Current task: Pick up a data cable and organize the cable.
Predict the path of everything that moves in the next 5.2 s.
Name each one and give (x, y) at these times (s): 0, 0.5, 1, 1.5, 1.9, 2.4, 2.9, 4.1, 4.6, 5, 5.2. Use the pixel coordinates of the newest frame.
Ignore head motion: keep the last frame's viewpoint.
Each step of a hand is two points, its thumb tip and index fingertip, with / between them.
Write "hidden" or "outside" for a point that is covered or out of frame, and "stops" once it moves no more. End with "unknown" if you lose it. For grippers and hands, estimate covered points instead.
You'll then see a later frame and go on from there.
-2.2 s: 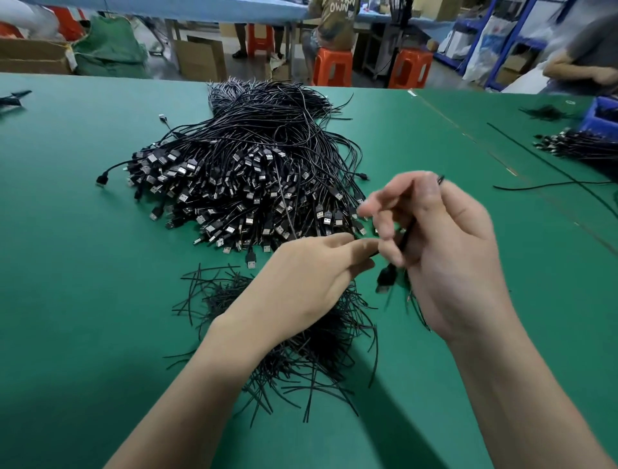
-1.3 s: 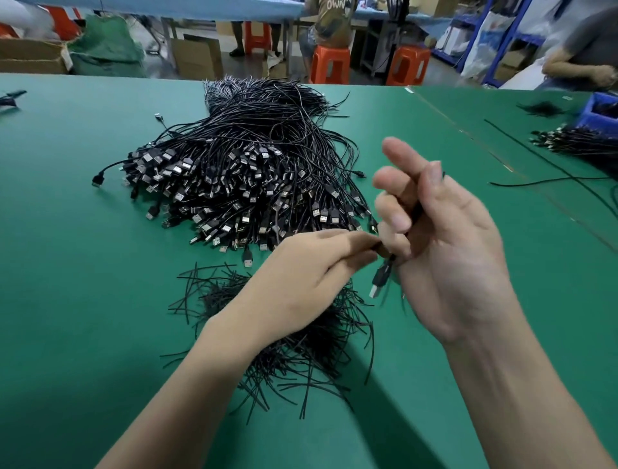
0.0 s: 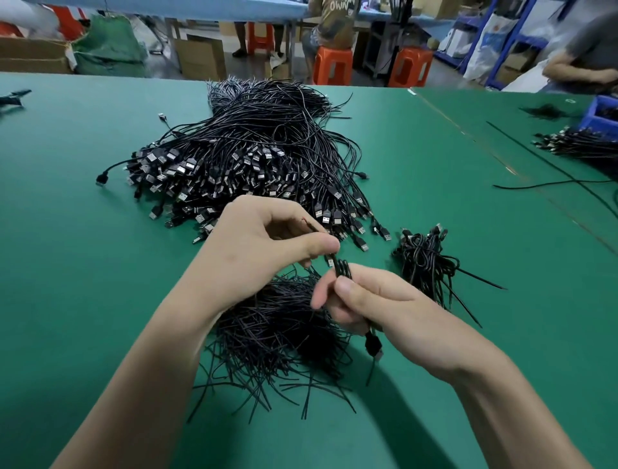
black USB data cable: (344, 274) (356, 305) (358, 282) (355, 231) (383, 221) (348, 228) (341, 225) (364, 239) (372, 244) (372, 247) (356, 249)
left hand: (338, 243)/(333, 244) (355, 259)/(338, 267) (344, 241)/(348, 239) (343, 222)/(341, 219) (377, 251)/(375, 251) (367, 230)/(349, 250) (351, 227)/(362, 225) (342, 239)/(353, 246) (312, 299)/(297, 301) (307, 267)/(306, 275) (311, 253)/(316, 241)
right hand: (337, 275)/(317, 307) (333, 268)/(327, 292) (352, 246)/(340, 259) (382, 238)/(307, 280) (380, 215)/(348, 224) (353, 244)/(356, 276) (340, 253)/(338, 271) (359, 248)/(361, 283) (366, 255)/(375, 286) (366, 256)/(373, 290) (347, 260)/(359, 292)

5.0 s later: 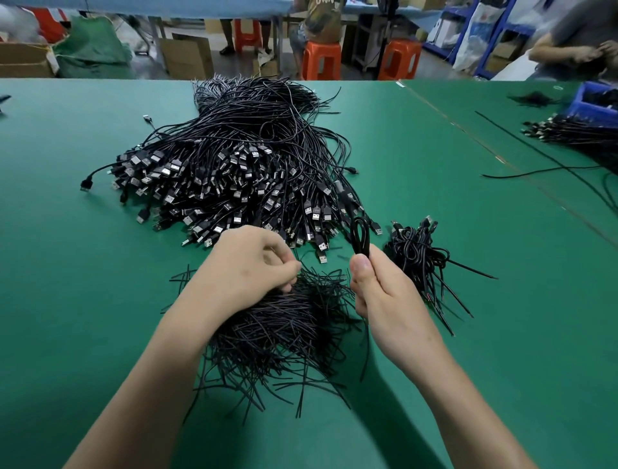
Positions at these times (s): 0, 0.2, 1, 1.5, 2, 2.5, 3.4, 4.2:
black USB data cable: (360, 242) (344, 245) (346, 237) (341, 240) (342, 239) (335, 243) (335, 264) (334, 250)
black twist tie: (305, 257) hidden hidden hidden hidden hidden (349, 270) (356, 267)
left hand: (296, 265)/(295, 273) (299, 251)/(304, 238) (336, 260)/(341, 245) (337, 269)/(336, 250) (338, 273)/(338, 249) (336, 271)/(335, 256) (338, 285)/(348, 277) (353, 268)/(358, 265)
right hand: (354, 252)/(362, 285) (335, 256)/(348, 288) (342, 244)/(345, 277) (337, 251)/(340, 288) (336, 247)/(310, 269) (335, 256)/(338, 292) (336, 277)/(344, 299) (337, 274)/(347, 308)

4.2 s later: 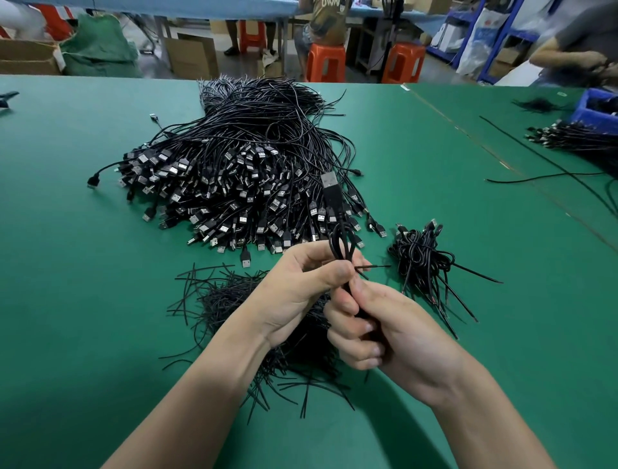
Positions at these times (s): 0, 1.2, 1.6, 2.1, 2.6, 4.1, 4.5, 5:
black USB data cable: (344, 251) (358, 245) (353, 252) (363, 248) (368, 237) (368, 237) (369, 239) (414, 233)
black twist tie: (365, 269) (369, 247) (364, 256) (368, 252) (371, 249) (370, 245) (366, 247) hidden
left hand: (364, 269)/(366, 266) (361, 252)/(361, 241) (354, 252)/(346, 210) (347, 254)/(371, 255) (352, 257)/(366, 230) (357, 260)/(358, 208) (347, 257)/(357, 232) (322, 244)/(326, 231)
right hand: (345, 275)/(355, 309) (370, 245)/(376, 250) (370, 242)/(377, 252) (377, 238)/(384, 245) (366, 244)/(369, 244) (374, 248)/(373, 250) (369, 251)/(367, 256) (405, 227)/(417, 239)

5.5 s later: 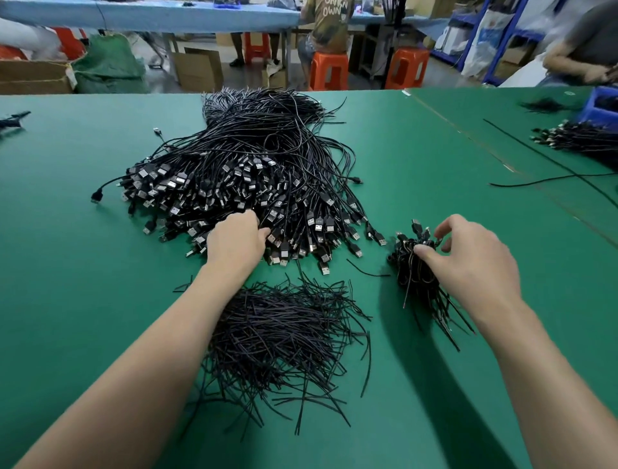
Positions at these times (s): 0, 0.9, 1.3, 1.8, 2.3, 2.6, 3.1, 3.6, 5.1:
black USB data cable: hidden (376, 293) (353, 283) (386, 252) (370, 302) (340, 274) (400, 216) (335, 289) (342, 281)
left hand: (265, 225)/(250, 227) (351, 290)/(329, 293) (323, 249)/(330, 250) (357, 275)/(349, 284) (342, 258)/(352, 277) (340, 256)/(329, 269) (349, 277)/(348, 291) (328, 264)/(316, 237) (331, 255)/(338, 259)
right hand: (418, 244)/(439, 238) (357, 233)/(332, 250) (329, 269)/(338, 319) (383, 207)/(346, 204) (372, 215)/(345, 230) (346, 245)/(333, 300) (378, 214)/(350, 233) (321, 295)/(313, 332) (327, 293)/(301, 300)

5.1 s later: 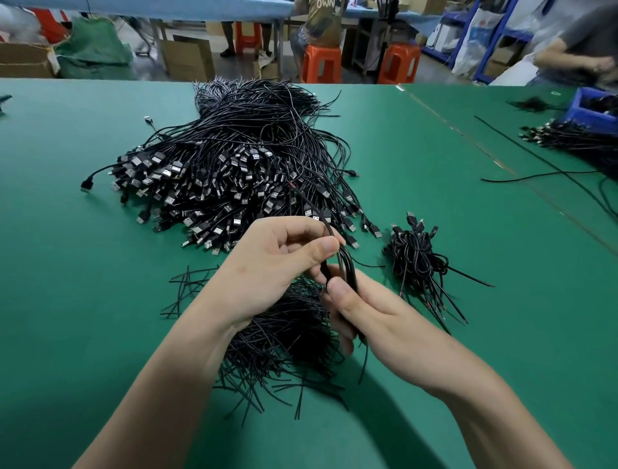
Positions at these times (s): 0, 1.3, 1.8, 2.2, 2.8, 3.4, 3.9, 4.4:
black USB data cable: (345, 268) (334, 229) (355, 236) (329, 252) (325, 243) (321, 237) (367, 229) (369, 229)
left hand: (334, 243)/(340, 247) (309, 224)/(306, 260) (337, 239)/(357, 267) (322, 236)/(324, 269) (321, 241)/(310, 275) (321, 246)/(316, 278) (340, 245)/(347, 247) (345, 242)/(342, 244)
right hand: (331, 278)/(304, 287) (336, 244)/(349, 221) (343, 238)/(320, 238) (330, 254)/(318, 283) (320, 257)/(311, 283) (323, 252)/(318, 280) (366, 241)/(360, 270) (365, 240)/(361, 272)

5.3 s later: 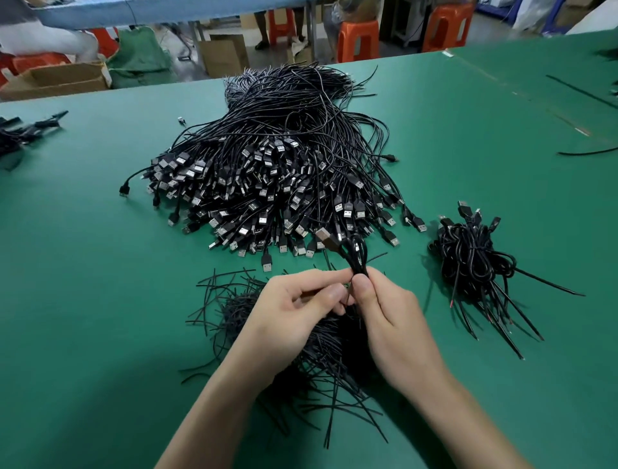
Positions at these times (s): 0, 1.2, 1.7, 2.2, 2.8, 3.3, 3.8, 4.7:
black USB data cable: (357, 263) (339, 246) (343, 253) (347, 250) (355, 254) (358, 248) (361, 238) (358, 247)
black twist tie: (371, 260) (359, 258) (358, 259) (361, 251) (370, 248) (375, 240) (369, 247) (366, 252)
left hand: (336, 288)/(354, 272) (350, 252)/(360, 265) (357, 258)/(359, 285) (357, 250)/(358, 283) (339, 230)/(362, 229) (349, 255)/(361, 225) (365, 262)/(359, 244) (358, 259)/(343, 199)
right hand: (355, 276)/(351, 306) (341, 273)/(358, 308) (355, 261)/(362, 255) (361, 236)/(363, 251) (376, 220)/(376, 238) (369, 229)/(375, 243) (375, 223)/(380, 241) (371, 230)/(374, 247)

